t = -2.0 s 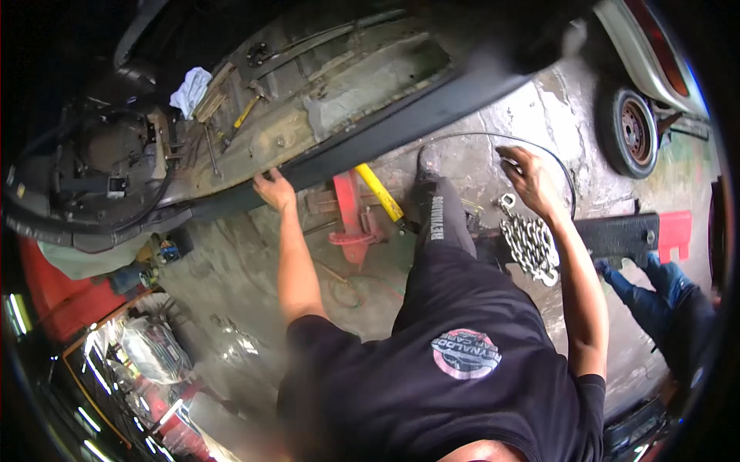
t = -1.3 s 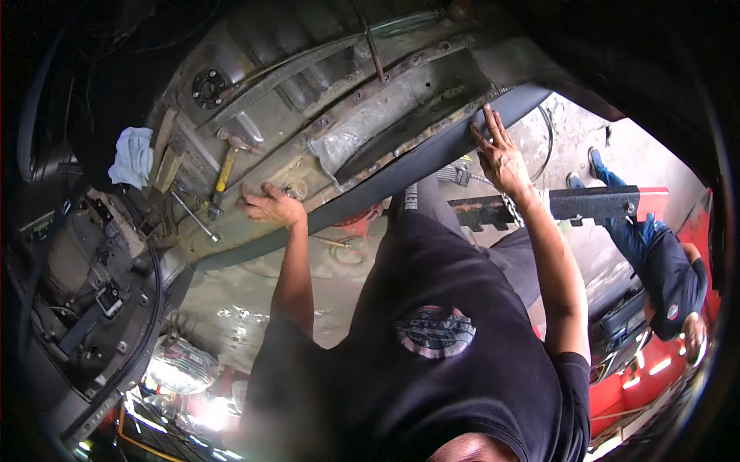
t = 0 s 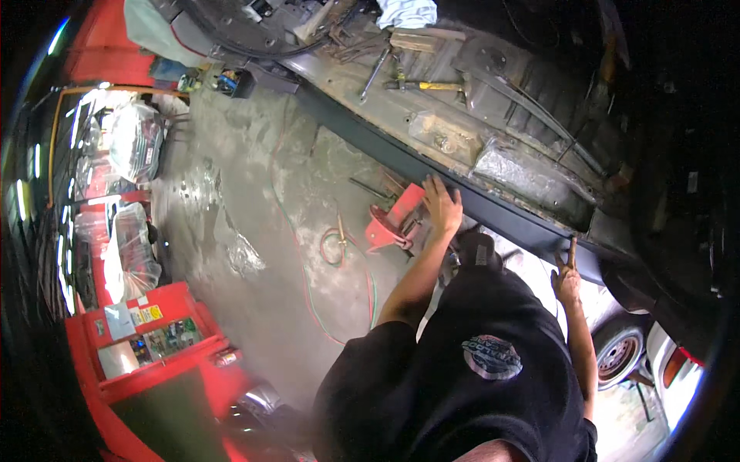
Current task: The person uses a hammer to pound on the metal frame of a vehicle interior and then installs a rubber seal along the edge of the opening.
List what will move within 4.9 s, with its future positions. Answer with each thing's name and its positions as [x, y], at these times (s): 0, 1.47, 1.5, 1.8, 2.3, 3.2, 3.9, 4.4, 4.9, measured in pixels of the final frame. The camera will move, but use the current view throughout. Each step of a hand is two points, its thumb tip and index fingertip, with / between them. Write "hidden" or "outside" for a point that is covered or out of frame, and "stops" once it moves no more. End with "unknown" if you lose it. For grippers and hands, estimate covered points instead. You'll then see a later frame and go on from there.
small yellow-handled hammer: [430, 85] [430, 85] [430, 85] [430, 85] [430, 85] [450, 89] [510, 103] [552, 136] [574, 105]
thin rusty chisel: [569, 148] [569, 148] [569, 148] [569, 148] [566, 154] [592, 172] [562, 176] hidden hidden
left hand: [456, 190]/[433, 173] [504, 205]/[506, 187] [503, 204]/[505, 187] [500, 205]/[502, 185] [503, 206]/[503, 184] [454, 98]/[458, 85] [508, 104]/[517, 97] [557, 129]/[560, 129] [459, 245]/[460, 243]
right hand: [555, 273]/[557, 253] [560, 275]/[563, 256] [560, 275]/[562, 255] [565, 274]/[562, 259] [553, 163]/[568, 153] [591, 171]/[598, 154] [555, 189]/[556, 178] [556, 190]/[564, 168] [583, 141]/[588, 131]

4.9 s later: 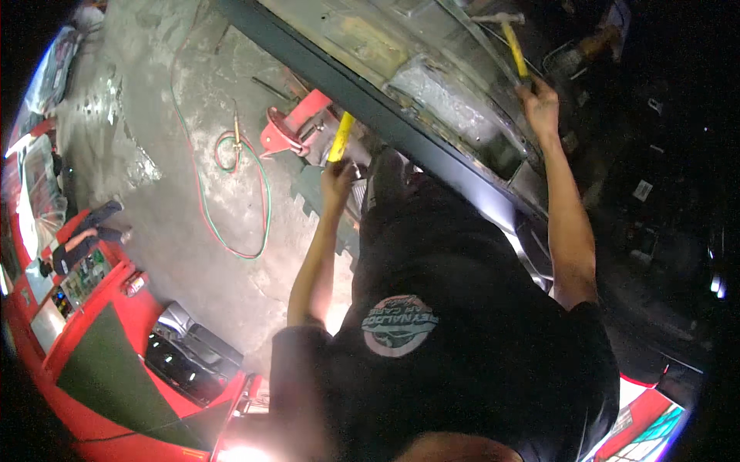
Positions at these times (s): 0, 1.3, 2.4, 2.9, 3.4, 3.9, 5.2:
small yellow-handled hammer: [517, 54] [500, 58] hidden hidden hidden hidden [514, 64]
large ball-peen hammer with long steel handle: [275, 91] [275, 91] [275, 91] [275, 91] [269, 90] [246, 87] [425, 160]
rectangular metal dolly block: hidden hidden hidden [296, 91] [294, 95] hidden [245, 218]
left hand: [350, 164]/[351, 162] [346, 248]/[351, 249] [278, 113]/[279, 112] [300, 95]/[292, 97] [300, 97]/[290, 101] [256, 78]/[261, 84] [247, 245]/[267, 204]
right hand: [515, 89]/[525, 83] [487, 87]/[489, 71] [293, 34]/[287, 17] [303, 19]/[297, 5] [313, 18]/[304, 7] [317, 26]/[304, 14] [404, 181]/[405, 165]

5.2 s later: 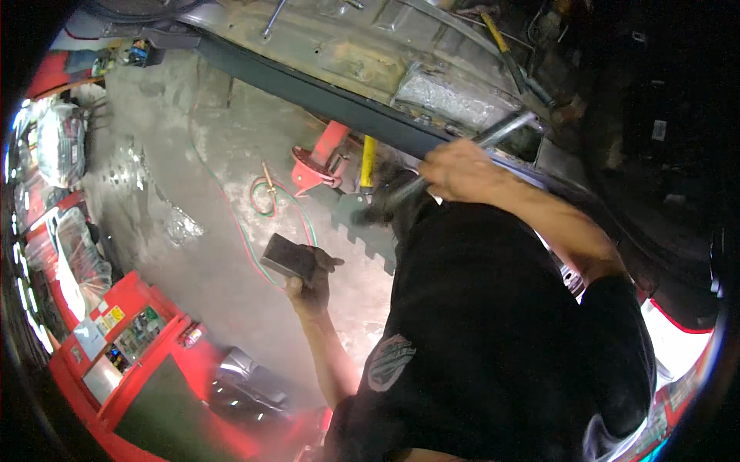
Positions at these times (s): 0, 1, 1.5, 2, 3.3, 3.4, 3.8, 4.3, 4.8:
large ball-peen hammer with long steel handle: [445, 165] [493, 134] [511, 103] [529, 88] [496, 121] [523, 102] [527, 112] [520, 101] [534, 111]
rectangular metal dolly block: [289, 258] [400, 157] [416, 155] [422, 157] [410, 162] [411, 162] [410, 159] [404, 160] [403, 161]
left hand: [295, 282]/[308, 241] [403, 148]/[412, 153] [419, 152]/[422, 155] [426, 155]/[426, 155] [413, 163]/[415, 164] [412, 163]/[414, 162] [412, 160]/[416, 159] [408, 162]/[411, 162] [406, 161]/[409, 157]
right hand: [433, 191]/[430, 175] [479, 133]/[491, 133] [497, 110]/[506, 109] [515, 85]/[523, 84] [481, 128]/[490, 125] [502, 102]/[511, 97] [504, 108]/[512, 109] [503, 88]/[508, 96] [514, 93]/[517, 97]

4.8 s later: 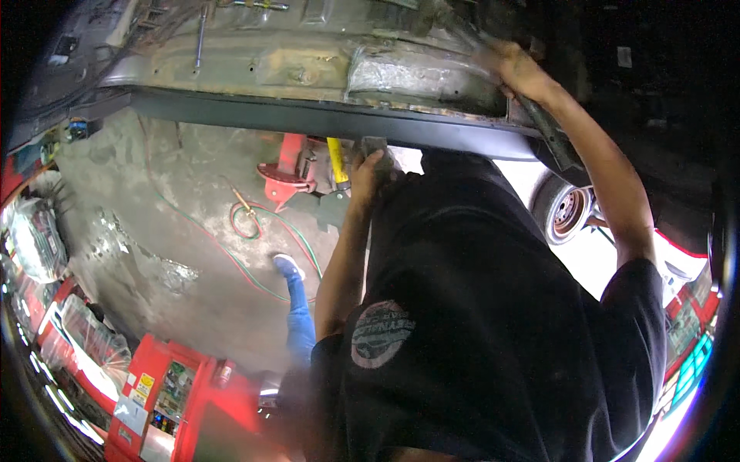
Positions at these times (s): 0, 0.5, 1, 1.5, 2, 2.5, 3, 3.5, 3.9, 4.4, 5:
large ball-peen hammer with long steel handle: [511, 79] [498, 88] [486, 91] [482, 120] [466, 129] [494, 145] [523, 129] [563, 102] [557, 119] [544, 128] [545, 146]
rectangular metal dolly block: [375, 151] [374, 148] [378, 142] [377, 164] [378, 169] [389, 158] [396, 163] [394, 164] [406, 165] [402, 163] [398, 155]
left hand: [377, 151]/[379, 145] [383, 149]/[385, 147] [383, 144]/[384, 141] [383, 163]/[384, 160] [384, 170]/[385, 165] [393, 159]/[394, 153] [401, 167]/[402, 164] [401, 173]/[399, 169] [409, 166]/[415, 167] [406, 166]/[409, 166] [403, 163]/[403, 159]
right hand: [475, 55]/[476, 58] [465, 71]/[471, 71] [466, 90]/[472, 81] [457, 113]/[463, 100] [443, 131]/[450, 120] [478, 143]/[480, 127] [493, 109]/[502, 87] [532, 68]/[538, 54] [532, 100]/[534, 84] [524, 119]/[524, 90] [529, 140]/[538, 118]

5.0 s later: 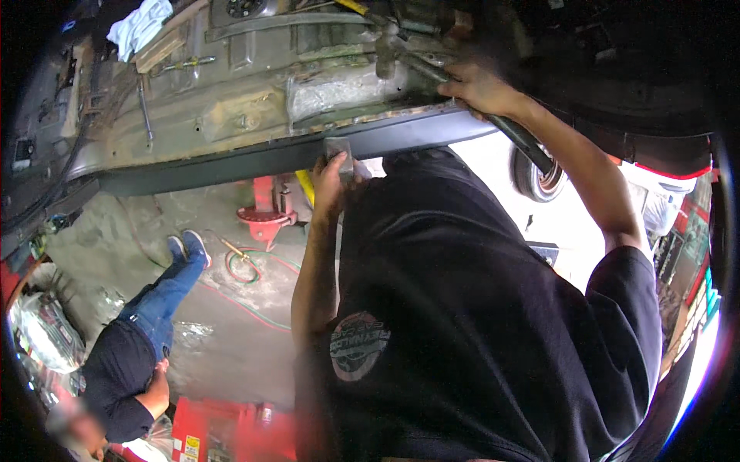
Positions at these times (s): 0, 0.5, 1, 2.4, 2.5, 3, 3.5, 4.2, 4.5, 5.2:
large ball-peen hammer with long steel handle: [465, 90] [428, 58] [423, 48] [410, 98] [407, 117] [407, 50] [412, 45] [415, 117] [428, 58] [427, 99]
rectangular metal dolly block: [338, 152] [341, 168] [342, 167] [336, 166] [335, 163] [329, 165] [331, 160] [333, 158] [338, 160] [323, 146]
left hand: [344, 158]/[344, 155] [345, 173]/[346, 170] [354, 169]/[356, 168] [343, 170]/[345, 166] [339, 165]/[341, 162] [335, 167]/[337, 162] [335, 160]/[339, 160] [339, 159]/[342, 158] [351, 173]/[346, 167] [327, 150]/[333, 153]
right hand: [443, 89]/[451, 68] [380, 54]/[391, 40] [388, 34]/[397, 22] [382, 100]/[392, 96] [375, 120]/[387, 117] [374, 38]/[380, 32] [376, 26]/[378, 21] [386, 122]/[391, 117] [391, 50]/[402, 43] [412, 104]/[416, 87]

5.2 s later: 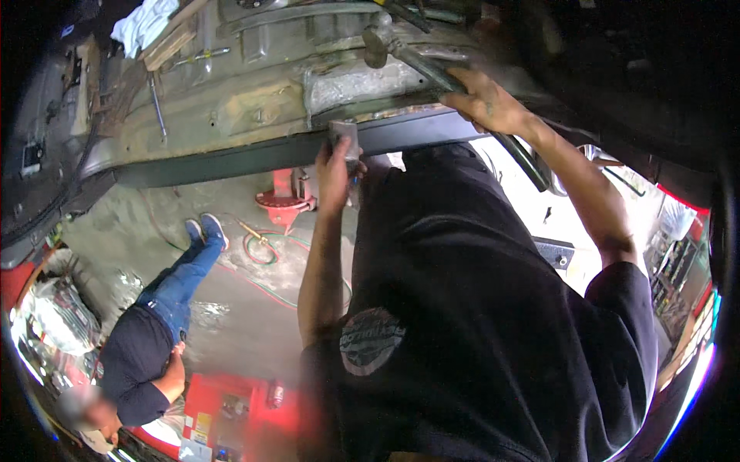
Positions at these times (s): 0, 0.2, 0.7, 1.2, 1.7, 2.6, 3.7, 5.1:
large ball-peen hammer with long steel handle: [460, 92] [488, 112] [489, 164] [500, 146] [508, 156] [469, 206] [415, 16] hidden
rectangular metal dolly block: [343, 137] [339, 100] [354, 108] [348, 108] [351, 108] [333, 102] [290, 54] hidden
left hand: [348, 142]/[354, 144] [341, 101]/[333, 100] [359, 113]/[349, 103] [355, 112]/[345, 102] [356, 112]/[350, 102] [338, 107]/[332, 95] [323, 48]/[305, 39] [273, 129]/[244, 134]
right hand: [445, 99]/[448, 78] [480, 121]/[483, 89] [486, 168]/[490, 154] [494, 148]/[493, 137] [505, 158]/[509, 149] [464, 210]/[471, 208] [408, 17]/[405, 0] outside

